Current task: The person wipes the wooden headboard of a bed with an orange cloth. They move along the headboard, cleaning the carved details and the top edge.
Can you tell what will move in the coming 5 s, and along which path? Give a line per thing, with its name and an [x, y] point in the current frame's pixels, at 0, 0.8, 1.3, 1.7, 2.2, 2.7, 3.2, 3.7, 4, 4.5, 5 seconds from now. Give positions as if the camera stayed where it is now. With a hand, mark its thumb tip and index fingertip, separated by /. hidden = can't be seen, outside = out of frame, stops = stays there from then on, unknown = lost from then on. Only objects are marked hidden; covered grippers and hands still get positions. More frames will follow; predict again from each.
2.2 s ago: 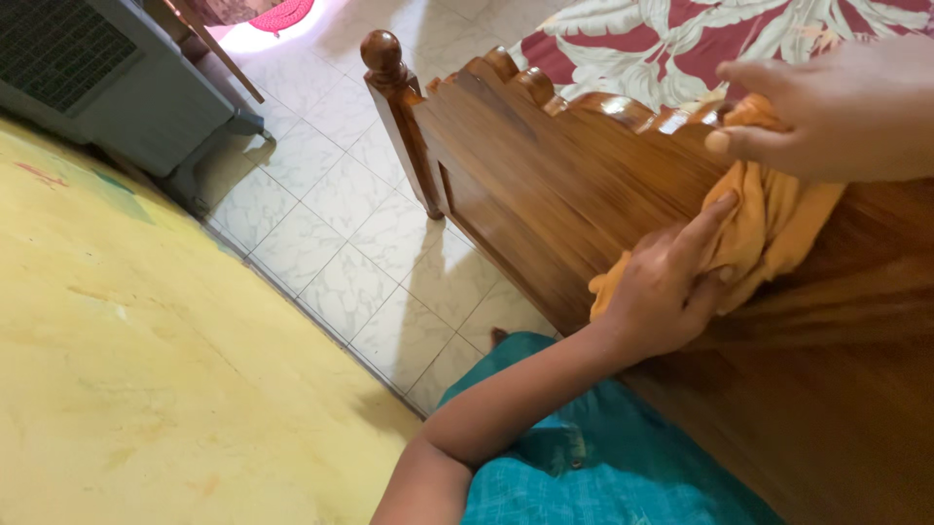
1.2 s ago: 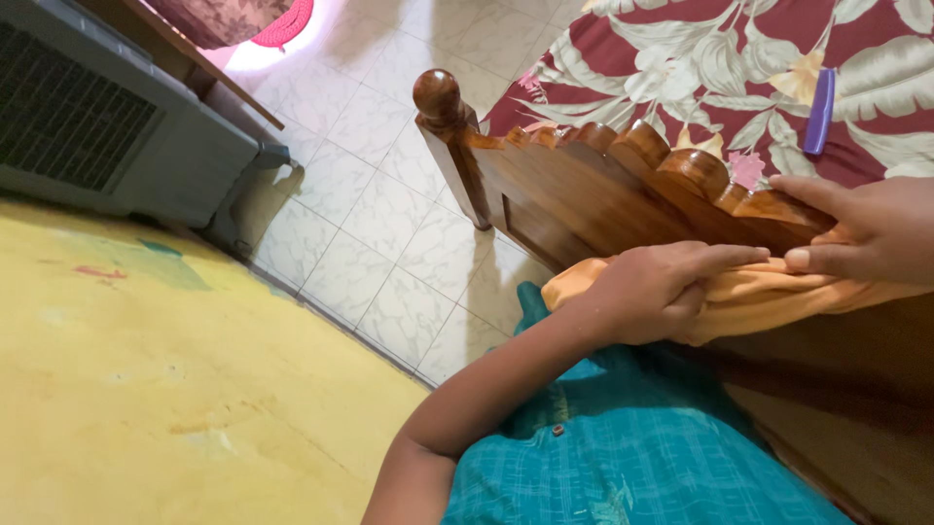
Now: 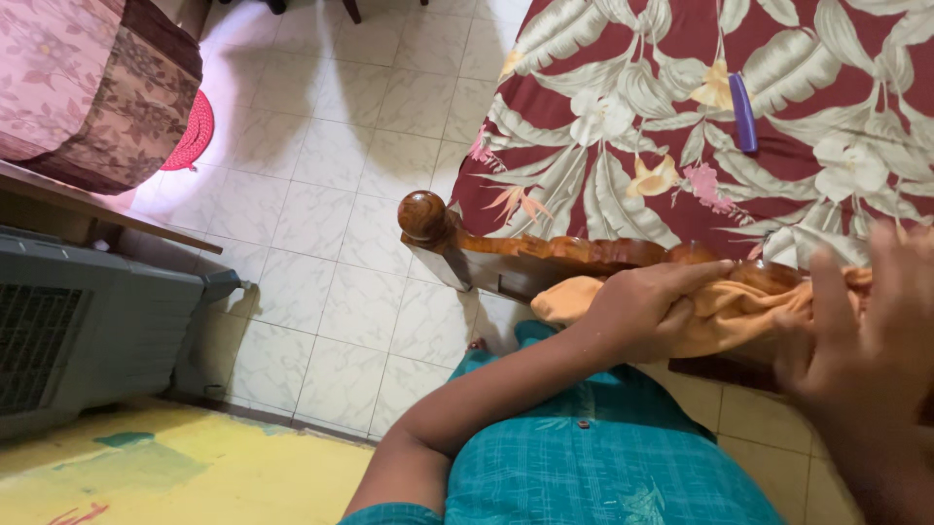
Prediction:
orange cloth: [730, 309] [645, 291] [570, 275] [503, 269] [463, 267] [431, 276] [420, 243] [451, 270] [447, 252] [417, 236] [377, 214]
left hand: [692, 296]/[725, 260] [619, 293]/[648, 256] [573, 322]/[579, 257] [508, 302]/[506, 252] [453, 309]/[450, 301] [402, 278]/[407, 271] [408, 227]/[403, 207] [453, 284]/[448, 274] [444, 264]/[432, 256] unknown
right hand: [770, 308]/[809, 255] [687, 275]/[684, 256] [590, 240]/[603, 228] [511, 246]/[522, 244] [487, 268]/[489, 238] [465, 277]/[463, 242] [443, 277]/[446, 232] [460, 274]/[451, 236] [454, 278]/[449, 238] [470, 279]/[458, 233] [444, 274]/[458, 230]

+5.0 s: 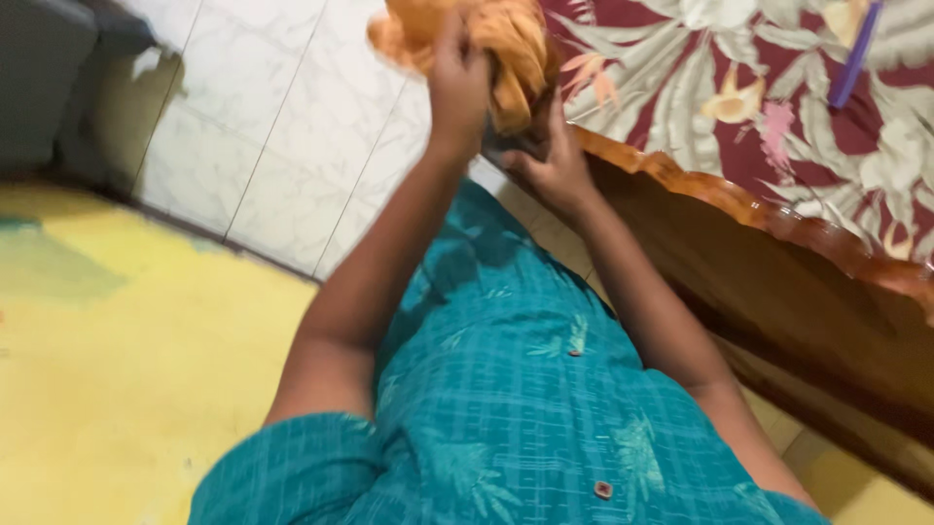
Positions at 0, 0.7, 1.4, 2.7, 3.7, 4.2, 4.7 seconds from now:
orange cloth: [482, 51] [751, 238] outside outside outside outside outside
left hand: [485, 18]/outside [649, 162]/[657, 143] [604, 121]/[588, 136] outside/[916, 270] outside outside outside
right hand: [510, 157]/[545, 103] [711, 241]/[738, 226] outside outside unknown

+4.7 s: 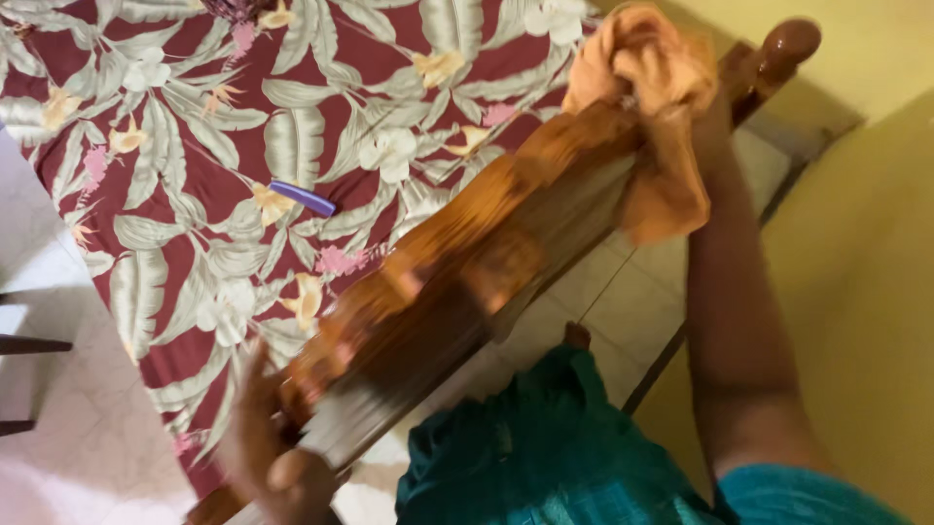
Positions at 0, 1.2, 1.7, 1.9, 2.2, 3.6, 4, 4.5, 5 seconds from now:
orange cloth: [649, 102] [742, 67] [516, 159] [617, 85] [714, 85] [481, 201] [685, 110] [370, 264] [380, 256]
left hand: [279, 465]/[256, 349] [530, 232]/[414, 212] [548, 165]/[467, 199] [591, 135]/[514, 181] [535, 123]/[492, 175] [484, 242]/[354, 154] [462, 392]/[437, 357] [681, 305]/[659, 246] [616, 204]/[482, 168]
right hand: [604, 105]/[595, 73] [683, 125]/[673, 57] [543, 207]/[489, 118] [618, 132]/[581, 97] [686, 92]/[672, 66] [503, 282]/[464, 185] [655, 131]/[647, 103] [499, 165]/[464, 105] [597, 114]/[566, 92]

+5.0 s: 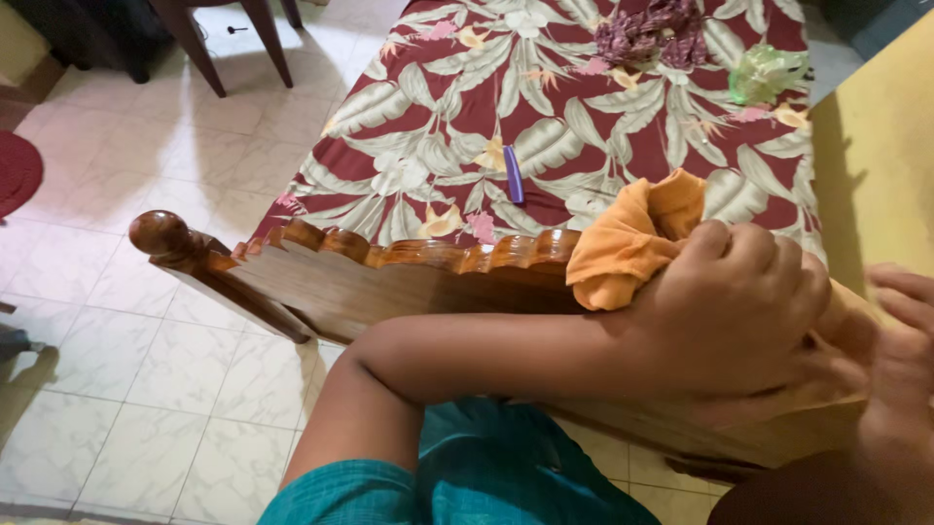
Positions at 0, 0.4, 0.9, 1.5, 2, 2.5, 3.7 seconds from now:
orange cloth: [649, 245] [580, 295] [574, 260] [410, 267] [458, 263] [330, 247] [254, 261]
left hand: [852, 383]/[785, 274] [495, 241]/[481, 241] [767, 285]/[732, 253] [474, 260]/[468, 224] [622, 270]/[621, 230] [389, 258]/[388, 232] [262, 228]/[259, 228]
right hand: [898, 329]/[882, 299] [712, 295]/[740, 243] [810, 293]/[801, 232] [742, 289]/[736, 263] [756, 297]/[743, 267] [763, 313]/[744, 279] unknown

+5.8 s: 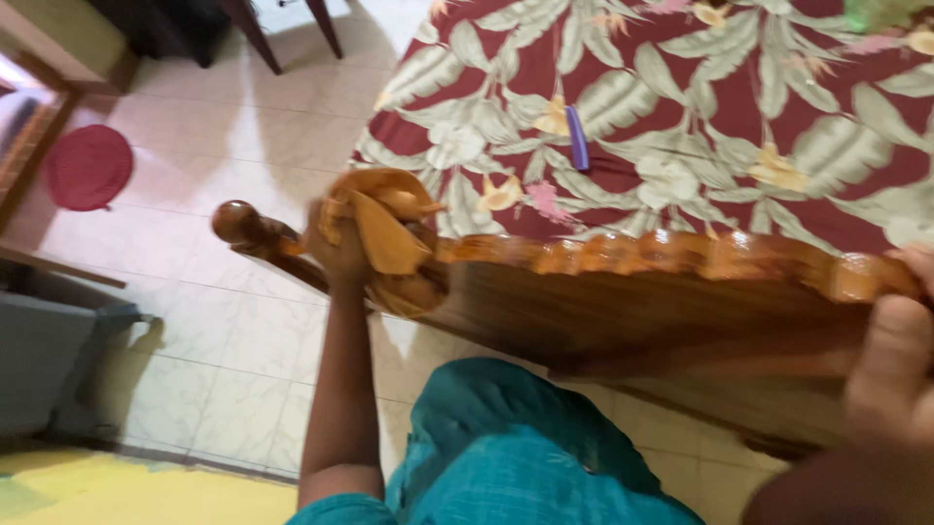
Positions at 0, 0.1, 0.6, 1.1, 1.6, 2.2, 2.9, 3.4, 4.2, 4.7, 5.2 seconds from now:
orange cloth: [382, 238] [367, 229] [397, 239] [763, 271] [528, 242] [455, 219] [339, 197] [509, 204] [818, 246] outside outside
left hand: [343, 203]/[344, 205] [319, 197]/[322, 200] [446, 197]/[447, 184] outside [587, 275]/[561, 234] [438, 226]/[421, 206] [294, 192]/[308, 192] [497, 198]/[499, 197] outside outside [867, 249]/[822, 214]
right hand: [850, 314]/[883, 280] [855, 312]/[893, 276] [829, 315]/[900, 246] [862, 327]/outside [811, 323]/[905, 264] [832, 323]/[915, 279] [819, 314]/[904, 259] [819, 315]/[906, 268] outside [881, 349]/[898, 240] outside

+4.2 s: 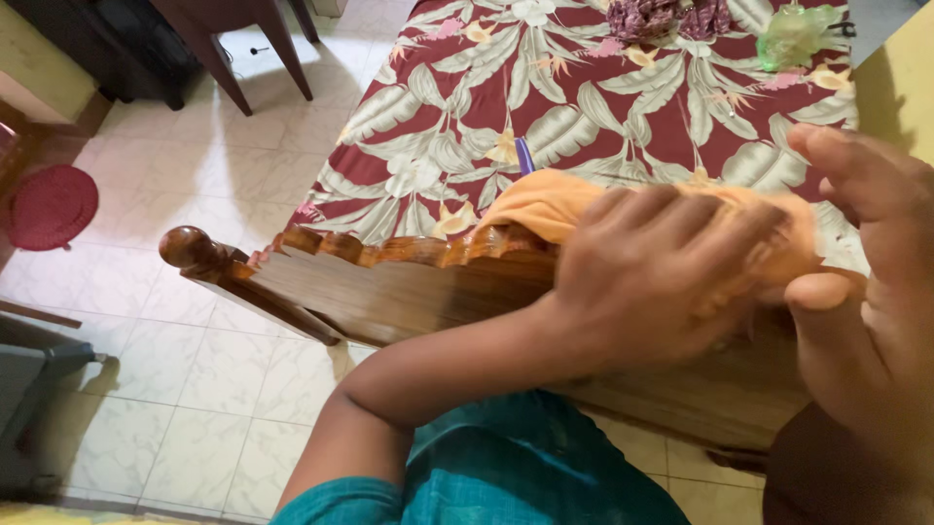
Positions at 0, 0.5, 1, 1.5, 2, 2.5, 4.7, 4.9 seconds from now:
orange cloth: [628, 216] [700, 268] [767, 287] [821, 323] [763, 313] [817, 342] outside outside
left hand: [773, 282]/[769, 214] [686, 329]/[673, 248] [647, 210]/[632, 191] [685, 223]/[633, 230] [675, 224]/[631, 225] [603, 189]/[611, 207] unknown
right hand: [793, 289]/[820, 164] [680, 296]/[688, 208] [813, 319]/[837, 259] [874, 393]/[874, 349] [704, 284]/[726, 202] [787, 321]/[850, 261] outside outside

